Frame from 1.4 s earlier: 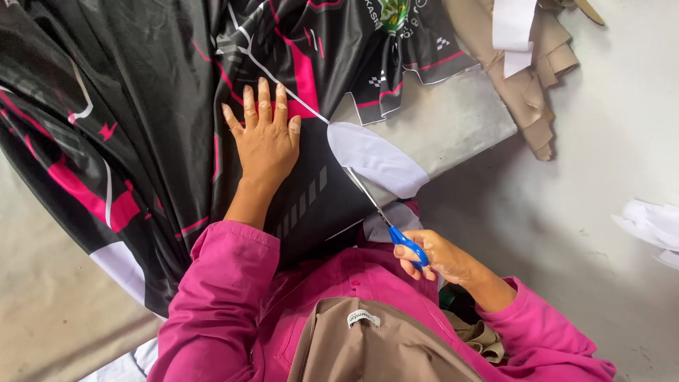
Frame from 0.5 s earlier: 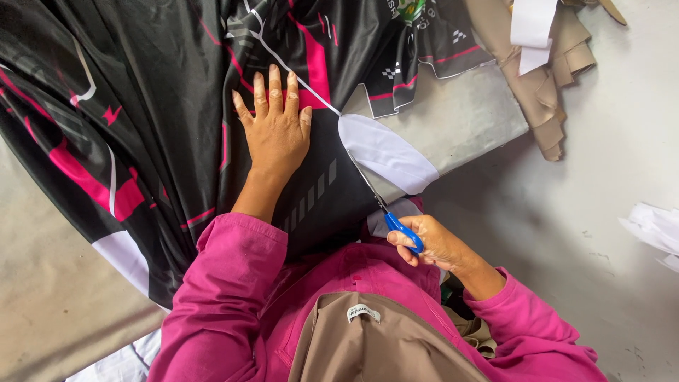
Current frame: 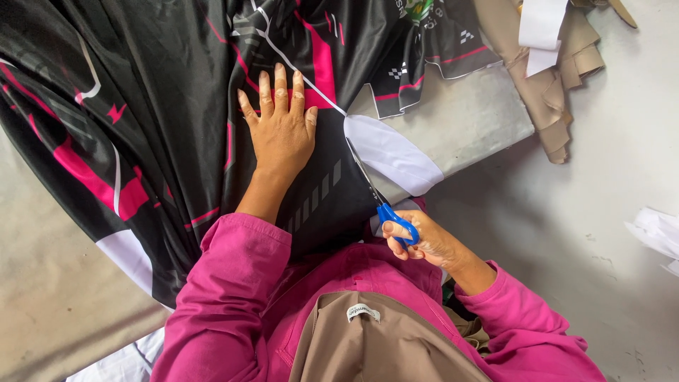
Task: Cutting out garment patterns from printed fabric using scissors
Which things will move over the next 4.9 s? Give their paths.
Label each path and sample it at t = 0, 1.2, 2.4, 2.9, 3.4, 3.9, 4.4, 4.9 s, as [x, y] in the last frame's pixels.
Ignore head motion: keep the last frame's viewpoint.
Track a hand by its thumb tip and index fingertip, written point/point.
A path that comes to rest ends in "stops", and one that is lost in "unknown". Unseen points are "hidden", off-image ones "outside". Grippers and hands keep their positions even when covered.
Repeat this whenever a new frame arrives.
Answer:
blue-handled scissors: [383, 207] [377, 208] [360, 204] [356, 196] [348, 194] [338, 183] [349, 178] [413, 165]
black and pink printed fabric: [207, 117] [205, 117] [210, 107] [212, 85] [211, 83] [211, 83] [211, 84] [203, 93]
left hand: [313, 108]/[297, 73] [313, 108]/[296, 72] [313, 107]/[297, 73] [314, 108]/[297, 73] [314, 107]/[297, 74] [312, 108]/[297, 73] [313, 108]/[297, 75] [285, 96]/[277, 71]
right hand: [383, 227]/[389, 237] [374, 226]/[381, 237] [353, 216]/[356, 233] [351, 207]/[348, 227] [343, 204]/[337, 225] [331, 189]/[321, 210] [335, 185]/[331, 203] [424, 184]/[430, 175]

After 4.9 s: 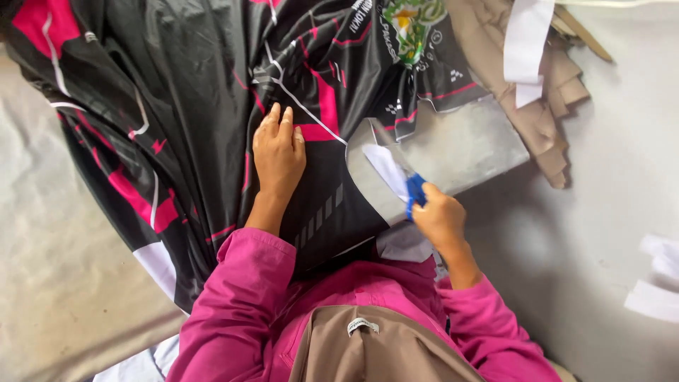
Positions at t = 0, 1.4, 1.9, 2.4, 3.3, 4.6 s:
blue-handled scissors: [413, 186] outside [408, 24] outside [378, 147] [475, 114]
black and pink printed fabric: [228, 127] [295, 60] [275, 80] [271, 62] [406, 51] [395, 80]
left hand: [296, 128]/[289, 108] outside [140, 143]/[104, 127] [67, 70]/[34, 59] [279, 83]/[267, 81] [318, 187]/[283, 130]
right hand: [424, 203]/[429, 195] outside [392, 45]/[419, 34] [400, 4]/outside [389, 155]/[393, 154] [454, 98]/[443, 107]

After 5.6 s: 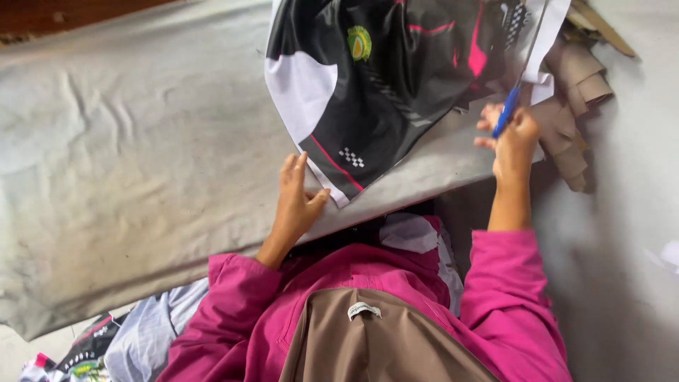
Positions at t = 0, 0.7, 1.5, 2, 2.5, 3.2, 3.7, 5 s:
blue-handled scissors: [512, 95] [392, 259] [388, 257] [386, 255] [385, 252] [380, 244] [378, 242] [361, 227]
black and pink printed fabric: [387, 80] [366, 118] [355, 126] [356, 130] [355, 131] [352, 128] [351, 127] [348, 123]
left hand: [329, 194]/[306, 155] [333, 212]/[334, 201] [329, 213]/[333, 203] [334, 204]/[332, 206] [331, 207]/[332, 208] [328, 207]/[331, 208] [327, 206]/[329, 209] [323, 209]/[326, 211]
right hand: [485, 113]/[492, 114] [397, 279]/[401, 287] [384, 277]/[394, 283] [384, 275]/[393, 281] [379, 272]/[393, 279] [376, 264]/[390, 268] [374, 260]/[386, 265] [355, 245]/[367, 250]

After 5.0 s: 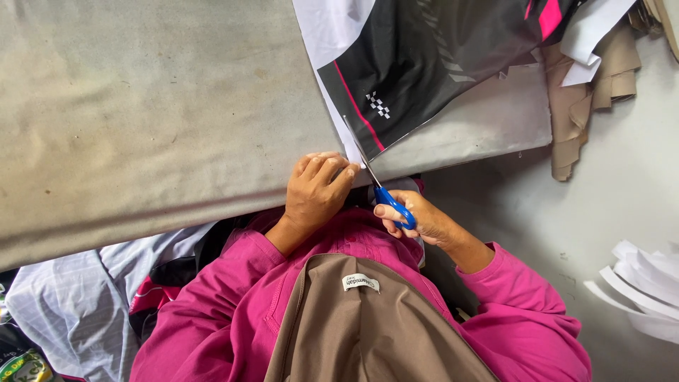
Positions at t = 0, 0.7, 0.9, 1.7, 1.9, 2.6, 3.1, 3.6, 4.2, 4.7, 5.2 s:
blue-handled scissors: [381, 190] [379, 186] [376, 180] [370, 170] [369, 167] [365, 160] [362, 155] [361, 147] [365, 152] [377, 144] [409, 193]
black and pink printed fabric: [414, 58] [410, 54] [415, 52] [416, 44] [411, 40] [402, 32] [397, 27] [397, 21] outside [524, 10] [533, 46]
left hand: [353, 165]/[354, 169] [351, 166]/[353, 169] [351, 166]/[354, 169] [351, 168]/[352, 171] [352, 169]/[352, 172] [350, 167]/[349, 172] [351, 168]/[347, 175] [351, 168]/[347, 175] [352, 176]/[348, 177] [290, 140]/[287, 127] [300, 95]/[296, 81]
right hand: [373, 210]/[383, 217] [369, 205]/[382, 214] [366, 199]/[377, 207] [363, 187]/[374, 198] [361, 183]/[373, 196] [357, 179]/[371, 191] [354, 171]/[368, 184] [355, 163]/[368, 177] [355, 167]/[370, 181] [371, 158]/[388, 146] [409, 198]/[419, 202]

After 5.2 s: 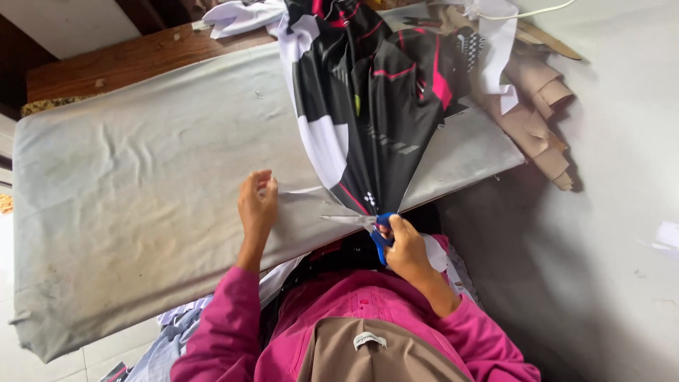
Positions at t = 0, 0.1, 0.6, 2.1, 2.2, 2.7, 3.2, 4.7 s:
blue-handled scissors: [373, 226] [387, 232] [426, 231] [407, 92] [430, 73] [404, 213] [399, 257] [350, 256]
black and pink printed fabric: [371, 101] [373, 104] [385, 87] [309, 118] [313, 111] [301, 116] [295, 116] [271, 124]
left hand: [273, 179]/[270, 172] [282, 152]/[281, 147] [302, 71]/[303, 76] [251, 82]/[249, 81] [256, 70]/[249, 64] [320, 170]/[316, 147] [337, 225]/[349, 221] [319, 175]/[315, 152]
right hand: [376, 231]/[383, 231] [386, 241]/[394, 239] [413, 243]/[421, 227] [419, 99]/[422, 98] [437, 78]/[439, 78] [387, 229]/[389, 228] [385, 276]/[385, 271] [345, 269]/[346, 283]

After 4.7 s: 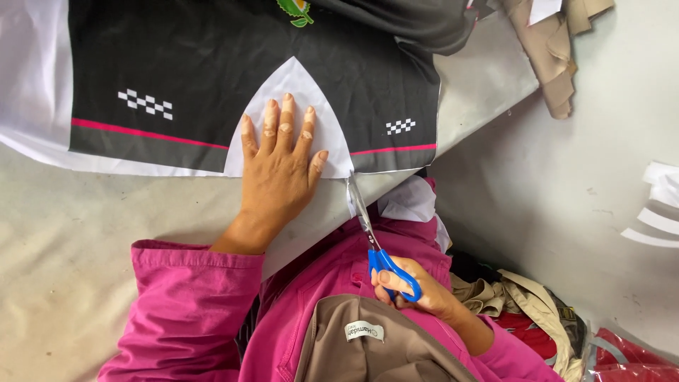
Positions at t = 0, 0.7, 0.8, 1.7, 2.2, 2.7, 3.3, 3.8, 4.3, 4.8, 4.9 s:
blue-handled scissors: [376, 251] [369, 238] [369, 238] [367, 239] [364, 227] [361, 223] [360, 212] [362, 209] [364, 207] [361, 189] [362, 188]
black and pink printed fabric: [244, 74] [233, 82] [231, 82] [231, 84] [229, 86] [228, 83] [225, 79] [221, 81] [218, 80] [217, 74] [217, 73]
right hand: [378, 274]/[376, 285] [366, 258]/[366, 275] [365, 258]/[365, 274] [360, 259]/[364, 276] [362, 244]/[357, 261] [356, 240]/[357, 256] [356, 227]/[355, 244] [357, 224]/[359, 241] [359, 224]/[363, 238] [356, 205]/[362, 221] [357, 205]/[362, 222]

